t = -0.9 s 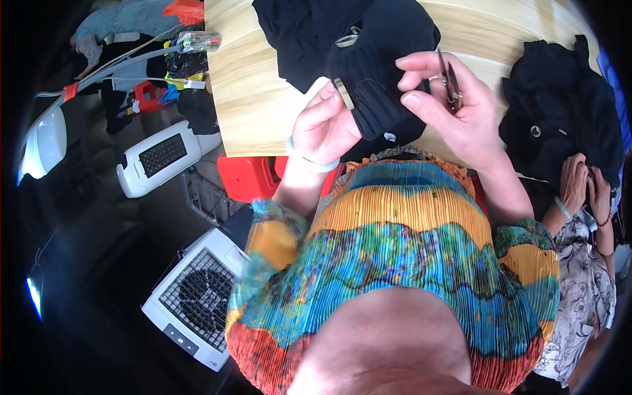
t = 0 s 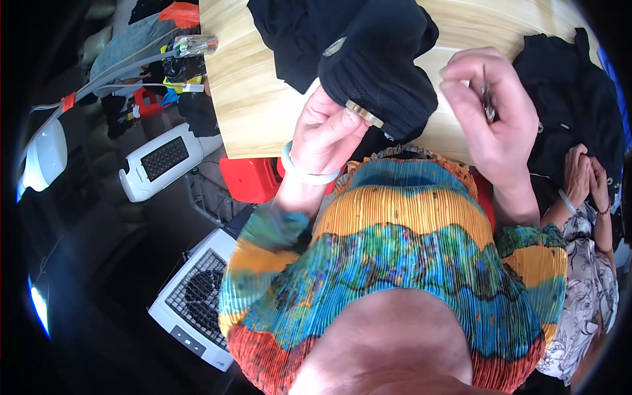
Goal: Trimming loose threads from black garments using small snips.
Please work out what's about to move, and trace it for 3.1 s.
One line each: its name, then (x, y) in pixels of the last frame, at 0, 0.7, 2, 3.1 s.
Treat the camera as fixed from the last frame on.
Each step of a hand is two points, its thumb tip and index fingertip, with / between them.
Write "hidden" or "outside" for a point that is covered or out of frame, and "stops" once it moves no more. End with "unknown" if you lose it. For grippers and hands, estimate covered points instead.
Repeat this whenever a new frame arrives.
black garment with metal buttons: (351, 57) (356, 52) (360, 51) (360, 66)
small thread snips: (487, 97) (515, 75) (434, 92) (461, 113)
left hand: (348, 114)/(362, 65) (354, 103)/(364, 67) (348, 114)/(362, 61) (358, 112)/(390, 78)
right hand: (453, 86)/(448, 67) (468, 87)/(477, 43) (430, 101)/(439, 86) (431, 103)/(431, 91)

